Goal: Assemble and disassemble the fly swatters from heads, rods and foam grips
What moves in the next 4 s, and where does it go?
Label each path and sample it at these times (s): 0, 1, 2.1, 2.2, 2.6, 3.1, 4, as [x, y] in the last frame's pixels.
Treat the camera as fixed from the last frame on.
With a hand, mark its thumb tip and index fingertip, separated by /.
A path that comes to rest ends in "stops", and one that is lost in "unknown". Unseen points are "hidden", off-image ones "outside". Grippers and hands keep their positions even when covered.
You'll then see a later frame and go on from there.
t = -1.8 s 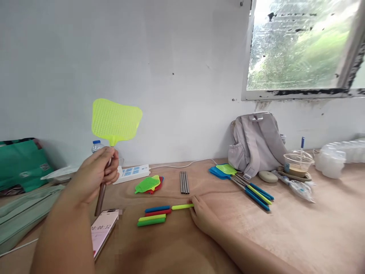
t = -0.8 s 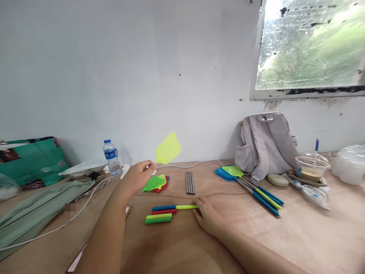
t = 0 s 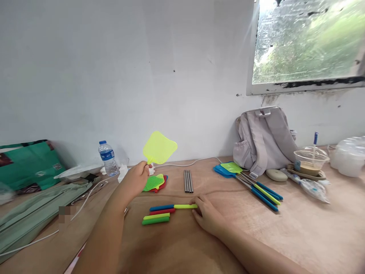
yellow swatter head: [159, 148] [176, 157] [217, 183] [218, 181] [237, 174] [237, 175] [242, 176]
metal rod: hidden hidden [183, 252] [188, 251] [210, 246] [220, 226] [218, 224]
left hand: [148, 166]/[150, 172] [164, 169]/[165, 177] [212, 201]/[210, 210] unknown
right hand: [197, 212]/[190, 207] [199, 209]/[191, 201] [212, 186]/[213, 194] [215, 182]/[215, 190] [236, 173]/[235, 179] [234, 175]/[235, 181] [235, 180]/[238, 184]

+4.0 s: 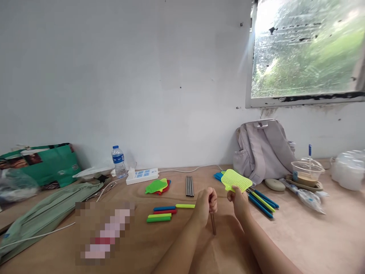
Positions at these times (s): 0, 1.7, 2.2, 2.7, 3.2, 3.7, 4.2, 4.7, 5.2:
yellow swatter head: [236, 181] [155, 182] [158, 183] [157, 182] stops
metal rod: [213, 220] [194, 184] stops
yellow swatter head: [231, 174] [231, 174] [231, 174] [231, 174] [199, 156] [169, 158] [157, 149] [111, 148] [150, 143]
metal rod: [245, 186] [245, 186] [245, 186] [245, 186] [212, 181] [182, 189] [179, 190] [131, 181] [145, 190]
yellow foam grip: [262, 200] [262, 200] [262, 200] [259, 197] [220, 197] [192, 211] [194, 216] [195, 214] [188, 213]
left hand: [213, 188]/[211, 200] [151, 186]/[152, 185] [156, 187]/[152, 189] unknown
right hand: [232, 186]/[235, 190] [199, 188]/[197, 184] [218, 193]/[215, 191] [252, 194]/[255, 197] [221, 195]/[219, 198] [190, 197]/[189, 210] [191, 209]/[191, 227] [197, 209]/[201, 209] [198, 215]/[194, 213]

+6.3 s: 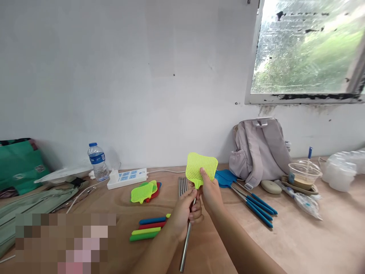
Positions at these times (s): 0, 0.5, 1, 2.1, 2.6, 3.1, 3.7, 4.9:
yellow swatter head: [201, 168] [209, 158] [178, 179] [137, 189] [137, 189] [138, 191] [143, 191] [136, 187]
metal rod: [186, 240] [176, 205] [136, 188] [174, 201] [188, 199] [192, 185] [188, 186] [188, 186]
blue swatter head: [225, 178] [225, 178] [225, 178] [225, 178] [225, 178] [225, 178] [225, 178] [180, 155]
metal rod: hidden hidden [235, 191] [235, 191] [235, 191] [235, 191] [234, 190] [193, 181]
blue foam grip: hidden hidden [254, 208] [254, 208] [254, 208] [254, 208] [256, 207] [202, 197]
left hand: [201, 188]/[197, 198] [182, 176]/[180, 194] [121, 166]/[117, 180] [160, 179]/[161, 194] [185, 180]/[183, 178] [153, 197]/[153, 201] [151, 192]/[148, 197] [189, 183]/[196, 183]
right hand: [199, 169]/[196, 176] [207, 162]/[209, 161] [177, 186]/[179, 182] [196, 224]/[193, 226] [203, 239]/[192, 230] [194, 200]/[192, 201] [240, 197]/[236, 197] [203, 200]/[198, 193]

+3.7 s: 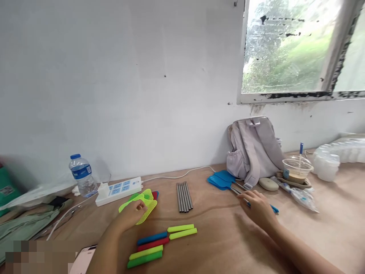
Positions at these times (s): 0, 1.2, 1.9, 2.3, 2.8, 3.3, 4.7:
blue swatter head: [222, 180] [177, 161] [131, 173] [64, 178] [147, 157] [215, 195] [213, 186]
metal rod: [237, 193] [197, 193] [167, 217] [122, 209] [131, 227] [151, 223] [167, 251]
blue foam grip: [261, 210] [210, 211] [188, 245] [187, 243] [180, 247] [184, 238] [184, 238]
left hand: [148, 206]/[145, 211] [191, 194]/[198, 192] [143, 184]/[147, 196] [94, 185]/[94, 196] [145, 180]/[146, 188] [192, 204]/[196, 210] [167, 245]/[172, 256]
right hand: [241, 200]/[237, 200] [208, 210]/[201, 202] [180, 219]/[182, 241] [193, 232]/[192, 238] [191, 250]/[187, 250] [202, 210]/[203, 219] [211, 195]/[223, 197]

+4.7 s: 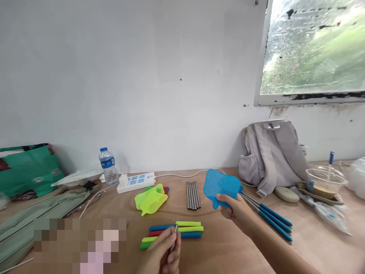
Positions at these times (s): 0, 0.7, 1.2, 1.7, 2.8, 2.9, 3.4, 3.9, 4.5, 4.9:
blue swatter head: [221, 187] [180, 200] [193, 191] [188, 188] [153, 197] stops
metal rod: [175, 236] [189, 242] [202, 226] [201, 221] [201, 194] stops
blue swatter head: [229, 184] [229, 184] [229, 184] [229, 184] [229, 184] [229, 184] [229, 184] [201, 158] [244, 176] [326, 154]
metal rod: hidden hidden hidden hidden [249, 201] [249, 201] [246, 196] [202, 188] [215, 213] [246, 186]
blue foam grip: hidden hidden hidden hidden [274, 219] [274, 219] [278, 221] [202, 232] [207, 218] [194, 218]
left hand: [175, 233]/[179, 244] [168, 193]/[172, 188] [184, 186]/[191, 183] [178, 181]/[182, 179] [150, 194]/[143, 196] [150, 194]/[146, 196] [159, 181]/[157, 184] [202, 203]/[204, 204] [219, 218]/[215, 230] [199, 222]/[201, 229]
right hand: [218, 195]/[231, 199] [190, 265]/[193, 244] unknown

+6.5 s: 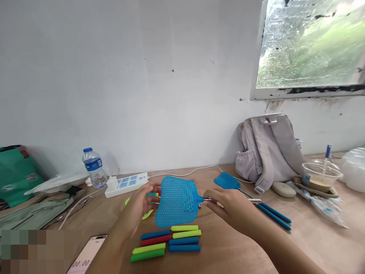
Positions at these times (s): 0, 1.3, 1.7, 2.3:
blue swatter head: [177, 202] [126, 190] [134, 194] [144, 200]
metal rod: [234, 200] [235, 192] [216, 196] [199, 196]
left hand: [159, 187]/[164, 187] [128, 189]/[122, 188] unknown
right hand: [206, 201]/[205, 205] [241, 168]/[242, 177] [210, 185]/[212, 184] [208, 193]/[204, 190]

